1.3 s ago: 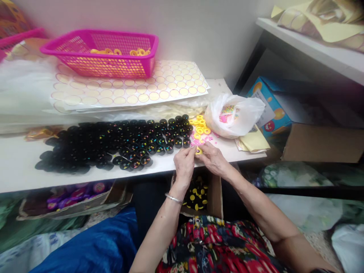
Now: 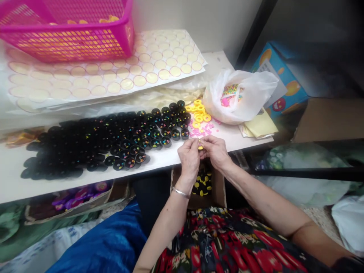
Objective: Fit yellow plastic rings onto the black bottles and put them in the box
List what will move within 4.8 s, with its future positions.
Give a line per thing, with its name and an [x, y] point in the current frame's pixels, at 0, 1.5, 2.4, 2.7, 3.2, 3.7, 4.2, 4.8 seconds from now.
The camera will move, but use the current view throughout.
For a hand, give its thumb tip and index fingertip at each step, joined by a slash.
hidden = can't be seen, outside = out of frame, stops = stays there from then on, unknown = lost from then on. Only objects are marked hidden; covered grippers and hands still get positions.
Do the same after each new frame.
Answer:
yellow plastic ring with tab: [201, 148] [206, 173] hidden hidden hidden hidden hidden hidden
small round black bottle: [185, 134] [185, 134] [185, 134] [184, 134] [194, 144] stops
left hand: [200, 141]/[200, 142] [211, 178]/[211, 174] [191, 140]/[184, 143] [189, 138]/[184, 140] [196, 148]/[191, 152] [196, 148]/[192, 152] [195, 150]/[190, 143] [193, 149]/[190, 141]
right hand: [200, 143]/[201, 144] [206, 180]/[198, 169] unknown

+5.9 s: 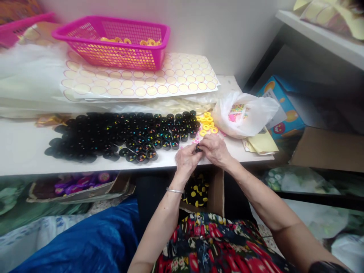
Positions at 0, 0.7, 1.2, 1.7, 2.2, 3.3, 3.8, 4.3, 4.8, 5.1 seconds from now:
small round black bottle: [198, 149] [199, 148] [198, 148] [200, 150] [200, 149] [201, 151] [202, 151] [202, 152] [204, 157] [205, 161]
left hand: [201, 152]/[199, 149] [203, 152]/[199, 151] [203, 153]/[198, 149] [191, 148]/[191, 143] [200, 142]/[202, 144] [200, 140]/[202, 143] [199, 140]/[201, 144] [199, 141]/[199, 147] stops
right hand: [201, 146]/[200, 149] [209, 138]/[208, 138] [203, 133]/[206, 134] [200, 149]/[202, 148] [201, 148]/[203, 147] [201, 139]/[201, 146] [201, 140]/[201, 145] [199, 142]/[202, 144] [197, 148]/[202, 147] [198, 147]/[202, 148]

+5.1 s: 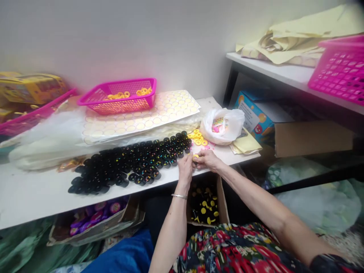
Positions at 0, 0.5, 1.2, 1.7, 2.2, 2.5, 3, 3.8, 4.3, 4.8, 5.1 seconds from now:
yellow plastic ring with tab: [196, 156] [202, 170] [210, 184] [208, 186] [202, 187] hidden hidden hidden hidden hidden hidden
small round black bottle: [173, 162] [173, 162] [173, 162] [173, 162] [173, 162] [173, 162] [173, 162] [176, 160] [185, 163] stops
left hand: [193, 154]/[195, 159] [209, 176]/[205, 167] [212, 187]/[214, 184] [210, 189]/[211, 188] [202, 192]/[202, 194] [196, 195]/[197, 195] [179, 170]/[181, 169] [180, 161]/[179, 165] [188, 165]/[186, 171] stops
right hand: [193, 159]/[196, 159] [210, 174]/[203, 164] [213, 192]/[207, 175] [209, 194]/[202, 178] [199, 196]/[195, 192] [193, 196]/[191, 194] unknown

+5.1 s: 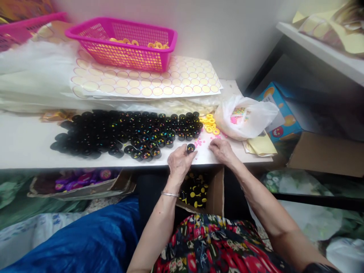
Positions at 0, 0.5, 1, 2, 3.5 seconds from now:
right hand: [211, 147]/[209, 148] [211, 147]/[209, 148] [192, 146]/[192, 151] [226, 143]/[223, 143] [195, 163]/[193, 158]

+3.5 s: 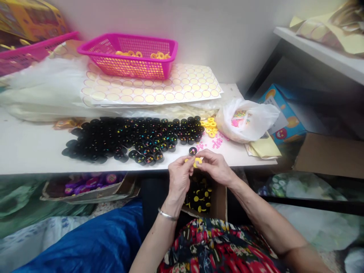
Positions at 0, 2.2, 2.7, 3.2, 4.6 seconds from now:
yellow plastic ring with tab: [197, 162] [193, 151] stops
right hand: [197, 166]/[195, 161] [193, 142]/[194, 149] stops

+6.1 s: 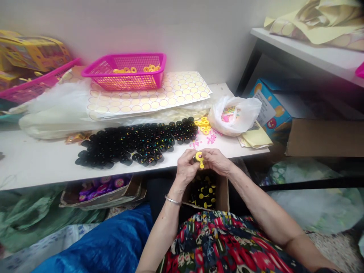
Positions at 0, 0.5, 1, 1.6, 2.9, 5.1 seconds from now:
small round black bottle: [197, 159] [199, 160] [201, 161] [204, 164] hidden hidden
yellow plastic ring with tab: [200, 156] [205, 159] [203, 159] [207, 162] [210, 172] hidden
left hand: [199, 163]/[202, 154] [202, 164]/[207, 155] [203, 166]/[203, 157] [206, 166]/[206, 160] [211, 175]/[213, 172] [179, 158]/[177, 164]
right hand: [202, 154]/[198, 157] [201, 161]/[199, 158] [210, 176]/[204, 155] [210, 177]/[206, 157] [208, 178]/[203, 171] [199, 195]/[196, 196]

